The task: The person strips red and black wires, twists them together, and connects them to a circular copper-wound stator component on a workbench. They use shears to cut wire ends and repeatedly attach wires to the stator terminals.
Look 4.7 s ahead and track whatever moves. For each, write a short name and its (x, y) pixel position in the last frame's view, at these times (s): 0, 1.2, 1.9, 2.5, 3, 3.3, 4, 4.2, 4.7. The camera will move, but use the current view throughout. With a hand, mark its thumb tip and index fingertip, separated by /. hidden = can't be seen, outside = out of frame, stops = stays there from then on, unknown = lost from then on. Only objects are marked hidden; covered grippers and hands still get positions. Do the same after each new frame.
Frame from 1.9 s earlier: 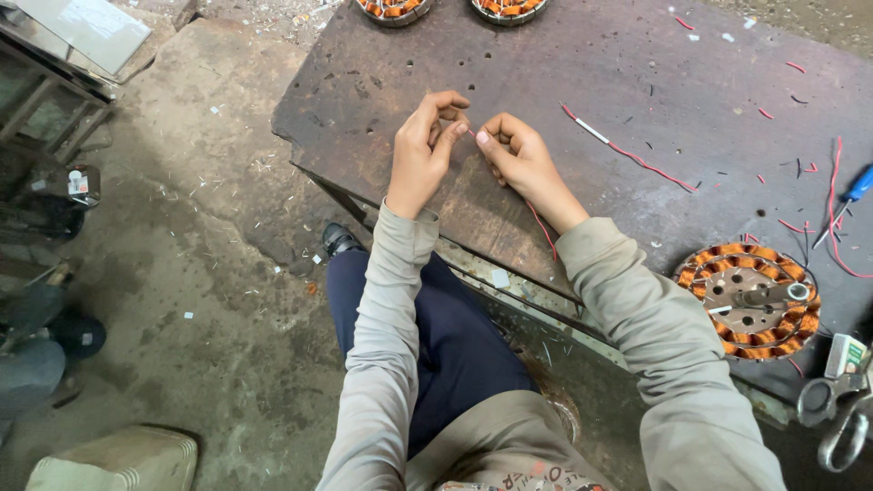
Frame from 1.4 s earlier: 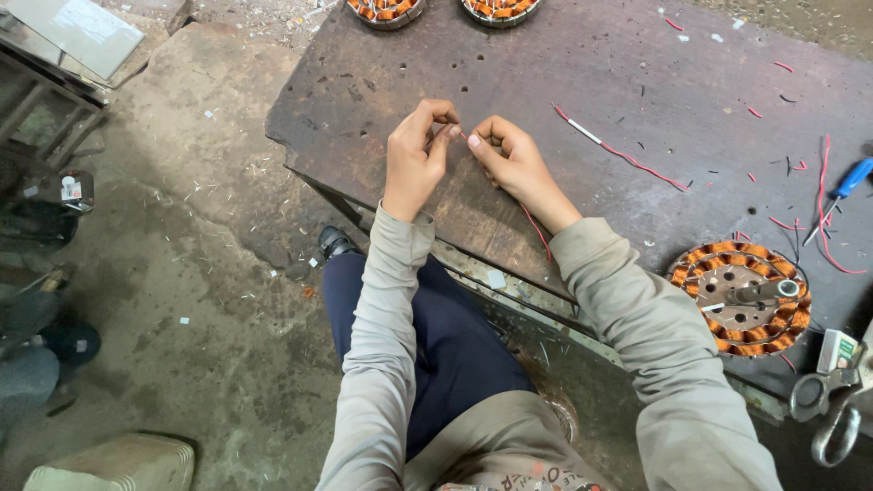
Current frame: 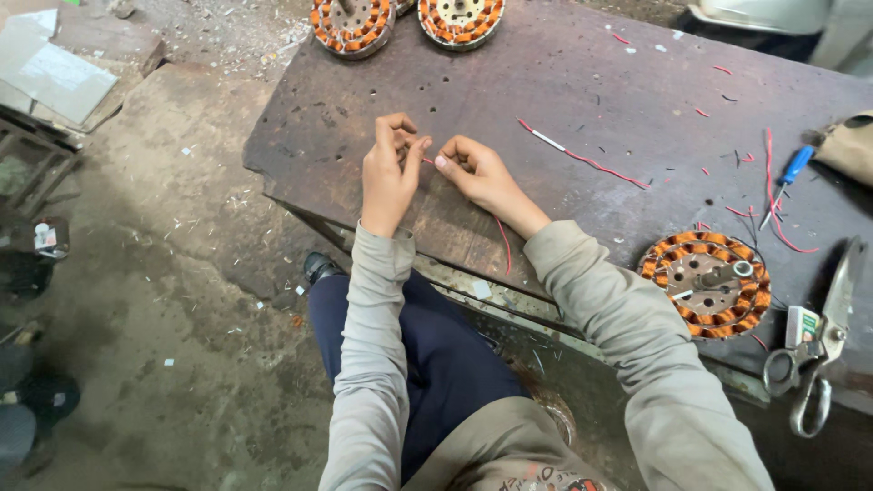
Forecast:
short red wire: (496, 221) (568, 308) (705, 310) (666, 304) (636, 299) (635, 300) hidden hidden hidden
copper-wound stator: (704, 284) (704, 284) (698, 276) (687, 281) (683, 269) stops
left hand: (424, 137)/(406, 126) (556, 199)/(549, 192) (656, 278)/(660, 256) (635, 298)/(637, 288) (620, 301)/(624, 290) (617, 298)/(623, 286) (620, 289)/(626, 281) (616, 287)/(617, 276) (619, 280)/(616, 272)
right hand: (437, 161)/(442, 166) (574, 312)/(580, 312) (708, 312)/(709, 317) (731, 319)/(731, 321) (638, 308)/(647, 307) (632, 309)/(643, 311) (634, 299)/(642, 296) (638, 294)/(639, 278) (638, 289)/(639, 277)

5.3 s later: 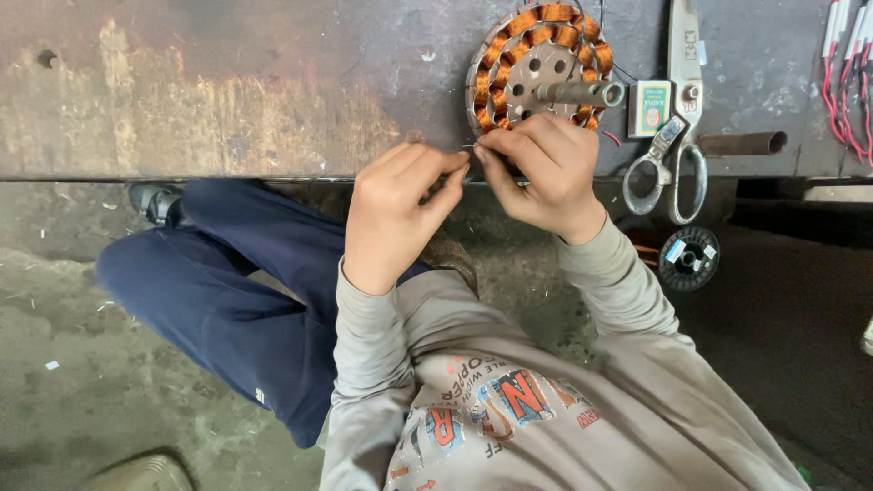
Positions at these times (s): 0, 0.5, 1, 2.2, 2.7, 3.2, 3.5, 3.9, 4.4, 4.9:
left hand: (462, 175)/(458, 162) (470, 151)/(471, 128) (474, 166)/(467, 157) (469, 144)/(461, 132) (468, 143)/(460, 131) (474, 169)/(468, 153) (465, 146)/(457, 135) (476, 166)/(471, 149) (470, 183)/(465, 169) (466, 164)/(461, 153)

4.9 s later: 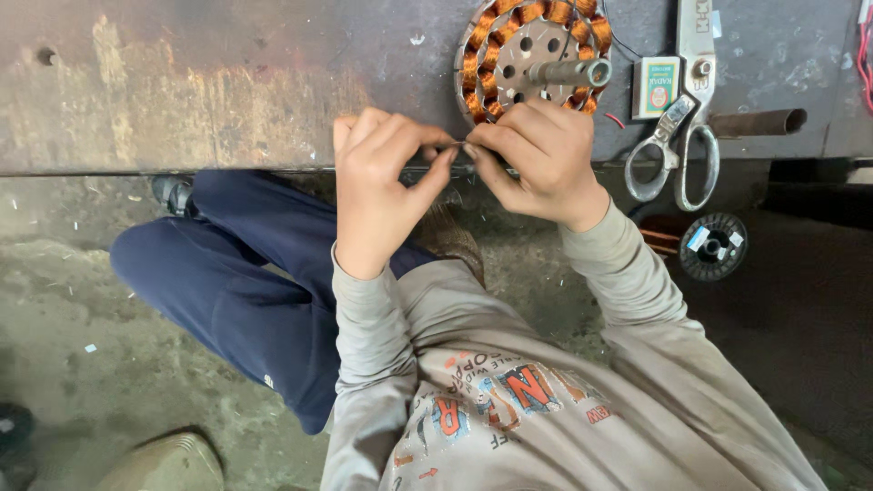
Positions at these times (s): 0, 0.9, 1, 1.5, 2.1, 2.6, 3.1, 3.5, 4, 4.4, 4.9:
left hand: (451, 156)/(444, 145) (461, 141)/(451, 126) (459, 145)/(450, 130) (462, 150)/(453, 135) (465, 142)/(455, 126) (458, 220)/(452, 202) (452, 167)/(439, 153) (453, 162)/(456, 152) (457, 164)/(449, 151) (442, 165)/(435, 151) (436, 190)/(427, 179)

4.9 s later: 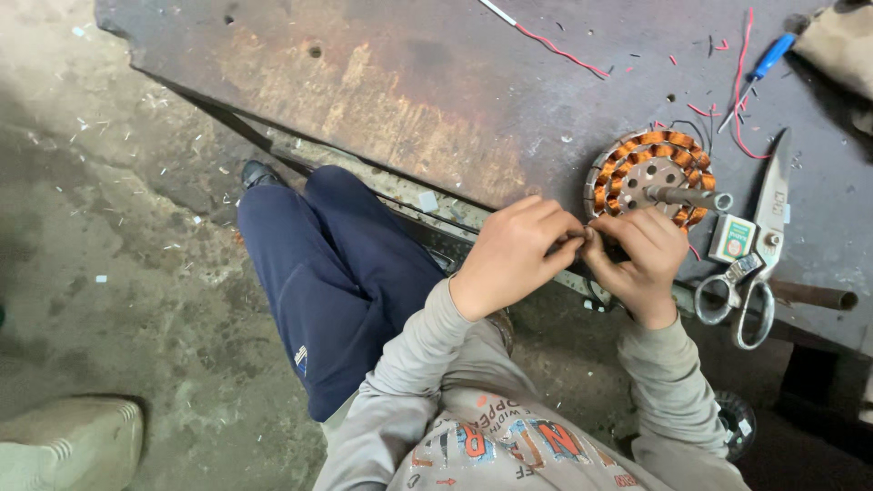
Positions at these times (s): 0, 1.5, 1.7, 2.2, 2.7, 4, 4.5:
short red wire: hidden hidden hidden hidden hidden (610, 318) (602, 297)
left hand: (578, 246)/(575, 236) (581, 226)/(572, 214) (572, 236)/(565, 225) (577, 231)/(571, 221) (585, 230)/(593, 211) (584, 235)/(580, 230) (585, 242)/(577, 228)

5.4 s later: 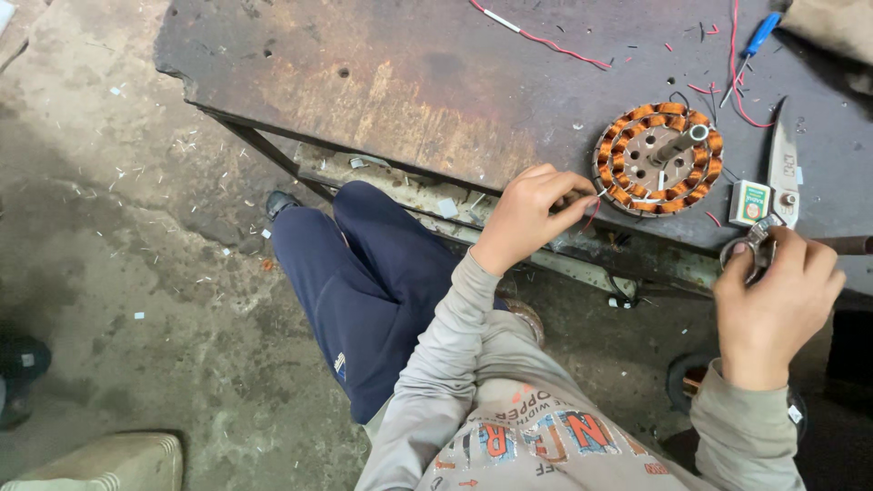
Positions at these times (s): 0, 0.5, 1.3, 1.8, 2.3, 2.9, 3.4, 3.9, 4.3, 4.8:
short red wire: (592, 215) (589, 218) (593, 218) (595, 218) (599, 219) (607, 228) (607, 217) (604, 224) stops
large metal shears: (784, 200) (782, 218) (609, 261) (544, 301) (563, 297) (565, 292) (560, 274) (607, 285) (743, 223) (783, 200)
left hand: (593, 205)/(588, 194) (590, 207)/(586, 194) (580, 199)/(577, 187) (583, 205)/(583, 194) (575, 202)/(578, 192) (579, 216)/(585, 204) (579, 211)/(590, 200) (589, 214)/(597, 208) (594, 215)/(599, 207) (592, 210)/(587, 211)
right hand: (747, 261)/(768, 246) (757, 247)/(788, 237) (584, 300)/(641, 275) (532, 373)/(553, 336) (539, 363)/(559, 355) (528, 345)/(556, 355) (531, 324)/(549, 342) (557, 323)/(574, 344) (664, 279)/(666, 271) (710, 238)/(756, 228)

